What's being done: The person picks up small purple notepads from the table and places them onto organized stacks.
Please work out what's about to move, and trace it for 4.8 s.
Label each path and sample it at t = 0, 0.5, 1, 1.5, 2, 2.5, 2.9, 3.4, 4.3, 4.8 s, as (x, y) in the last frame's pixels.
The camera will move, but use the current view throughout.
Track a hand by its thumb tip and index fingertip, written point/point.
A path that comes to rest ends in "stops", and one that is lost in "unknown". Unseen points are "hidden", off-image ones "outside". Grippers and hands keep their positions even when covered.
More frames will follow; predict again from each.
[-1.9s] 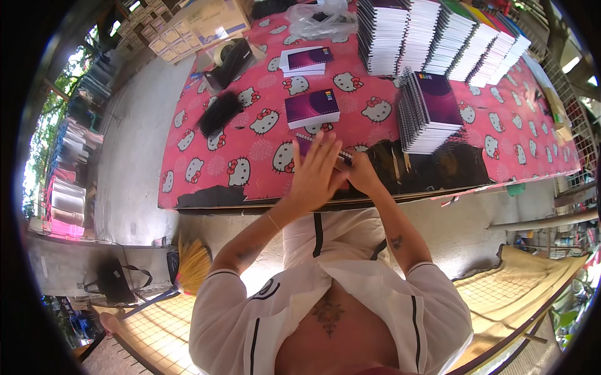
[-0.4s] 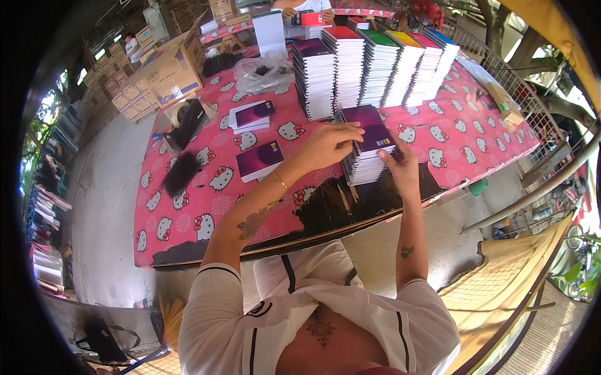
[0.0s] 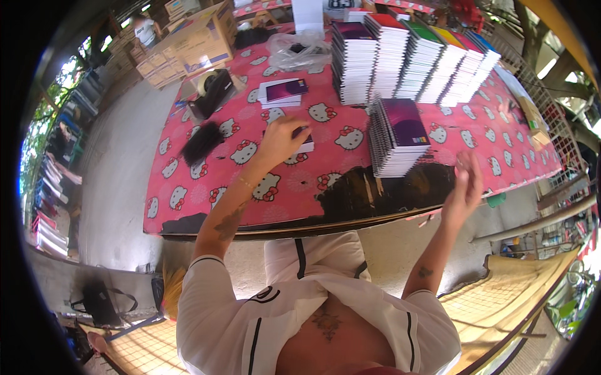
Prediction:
small purple notepad: (299, 137) (286, 131) (285, 139) (286, 135) (294, 174) (294, 182) (296, 176) (296, 176) (294, 183) (290, 184)
black spiral binding coil: hidden hidden hidden hidden hidden (203, 141) (240, 154) (269, 168) (283, 166) (292, 164)
left hand: (306, 132)/(307, 121) (291, 140)/(292, 136) (289, 135)/(288, 134) (291, 133)/(289, 130) (295, 171)/(296, 162) (217, 142)/(214, 137) (248, 158)/(248, 148) (276, 172)/(275, 163) (305, 201)/(291, 170) (312, 195)/(294, 158)
right hand: (461, 169)/(471, 153) (318, 150)/(319, 138) (317, 144)/(312, 130) (316, 142)/(306, 126) (311, 173)/(310, 147) (316, 178)/(319, 170) (316, 177)/(313, 168) (317, 178)/(311, 169) (315, 181)/(313, 169) (316, 182)/(316, 171)

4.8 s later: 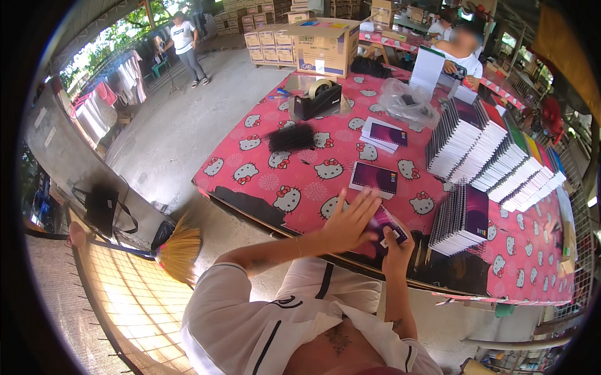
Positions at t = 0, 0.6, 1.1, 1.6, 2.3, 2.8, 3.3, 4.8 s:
small purple notepad: (383, 223) (381, 230) (387, 228) (380, 231) (367, 228) (371, 223) (382, 237) (495, 200)
black spiral binding coil: (374, 203) (381, 213) (379, 214) (378, 219) (373, 223) (382, 218) hidden hidden
left hand: (377, 238)/(378, 199) (378, 225)/(388, 201) (388, 249)/(393, 211) (380, 235)/(393, 206) (383, 265)/(390, 227) (384, 265)/(391, 231) (389, 236)/(393, 229) (514, 182)/(524, 168)
right hand: (384, 229)/(387, 219) (385, 232)/(386, 223) (389, 230)/(389, 221) (379, 236)/(381, 227) (377, 238)/(380, 226) (380, 235)/(383, 224) (383, 239)/(388, 229) (500, 222)/(519, 203)

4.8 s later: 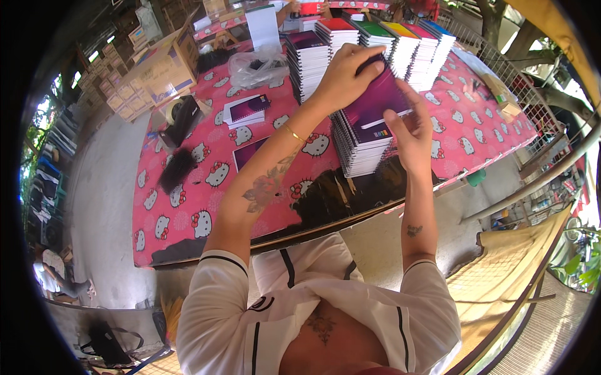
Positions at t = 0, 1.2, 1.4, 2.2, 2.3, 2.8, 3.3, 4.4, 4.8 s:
small purple notepad: (372, 97) (366, 116) stops
small purple notepad: (250, 154) (258, 147) (259, 148) (249, 135) (268, 160) (275, 191) (276, 191) (281, 190) (281, 188)
black spiral binding coil: hidden hidden hidden hidden hidden hidden (175, 168) (241, 193) (242, 189)
left hand: (379, 68)/(383, 49) (257, 155)/(258, 151) (257, 151)/(256, 147) (245, 142)/(245, 134) (260, 163)/(262, 154) (272, 194)/(265, 182) (189, 170)/(184, 165) (250, 190)/(249, 185) (248, 194)/(246, 186)
right hand: (386, 113)/(397, 83) (276, 166)/(277, 150) (279, 164)/(280, 148) (274, 150)/(278, 124) (276, 168)/(284, 139) (285, 196)/(283, 181) (286, 193)/(280, 185) stops

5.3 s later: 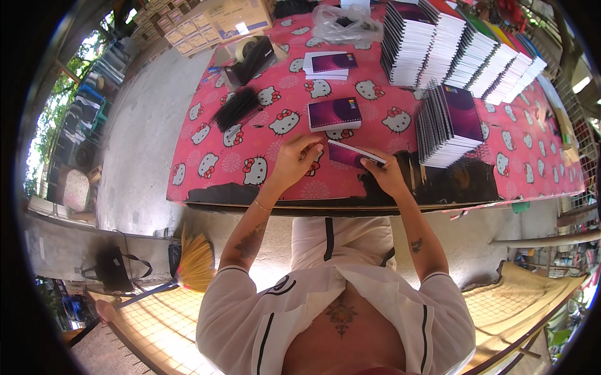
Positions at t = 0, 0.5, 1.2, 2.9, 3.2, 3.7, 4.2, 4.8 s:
small purple notepad: (354, 155) (354, 154) (353, 161) (360, 168) (357, 170) (353, 163) (359, 169) (453, 68)
black spiral binding coil: (313, 143) (313, 142) (321, 147) (346, 155) (348, 158) (351, 157) (358, 162) (425, 76)
left hand: (318, 148)/(319, 141) (319, 147)/(319, 139) (331, 159)/(333, 143) (372, 183)/(362, 144) (369, 177)/(359, 137) (364, 169)/(364, 151) (362, 167)/(361, 161) (422, 94)/(436, 93)
right hand: (363, 160)/(357, 149) (362, 161)/(358, 150) (363, 167)/(358, 157) (360, 170)/(357, 164) (354, 177)/(349, 163) (354, 173)/(353, 161) (377, 170)/(376, 165) (469, 140)/(496, 123)

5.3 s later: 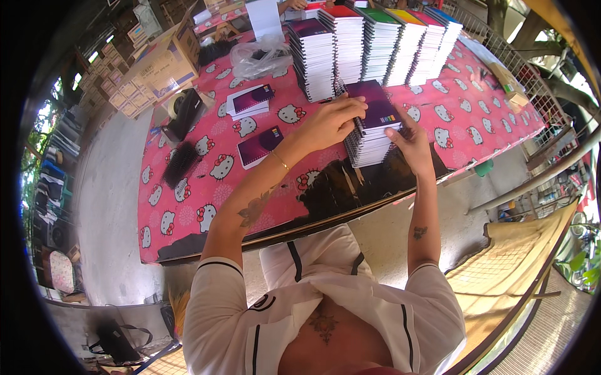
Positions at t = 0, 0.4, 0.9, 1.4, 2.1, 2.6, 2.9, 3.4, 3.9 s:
left hand: (351, 118)/(364, 113) (270, 156)/(268, 146) (267, 148)/(267, 141) (268, 150)/(267, 142) (264, 147)/(265, 141) (262, 152)/(267, 142) (271, 153)/(268, 141) stops
right hand: (385, 130)/(394, 105) (359, 168)/(362, 145) (284, 159)/(286, 143) (289, 155)/(287, 142) (289, 155)/(285, 140) (288, 153)/(283, 138) (284, 150)/(278, 135) (282, 138)/(279, 114) (290, 141)/(289, 125)

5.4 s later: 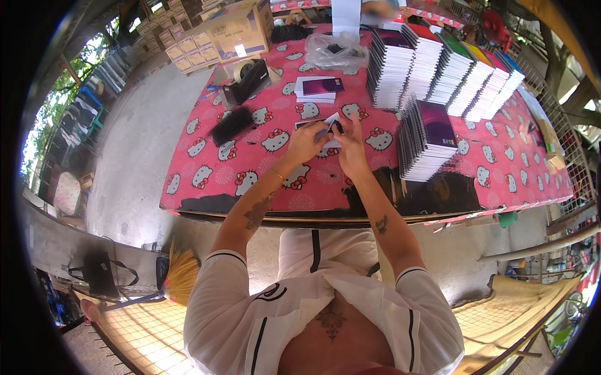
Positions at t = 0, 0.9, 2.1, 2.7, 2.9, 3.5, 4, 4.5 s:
small purple notepad: (325, 128) (321, 165) (329, 168) (325, 168) (326, 167) (329, 179) (330, 180) (332, 187)
black spiral binding coil: hidden hidden (237, 130) (286, 164) (287, 161) (303, 164) (309, 160) (318, 170)
left hand: (327, 135)/(326, 127) (312, 171)/(309, 148) (248, 135)/(245, 131) (293, 162)/(294, 157) (293, 159)/(293, 155) (313, 169)/(310, 159) (326, 174)/(305, 141) (334, 177)/(313, 142)
right hand: (336, 137)/(352, 113) (330, 167)/(335, 151) (337, 171)/(334, 162) (334, 170)/(330, 159) (335, 171)/(330, 160) (339, 182)/(334, 171) (337, 183)/(335, 168) (337, 189)/(335, 172)

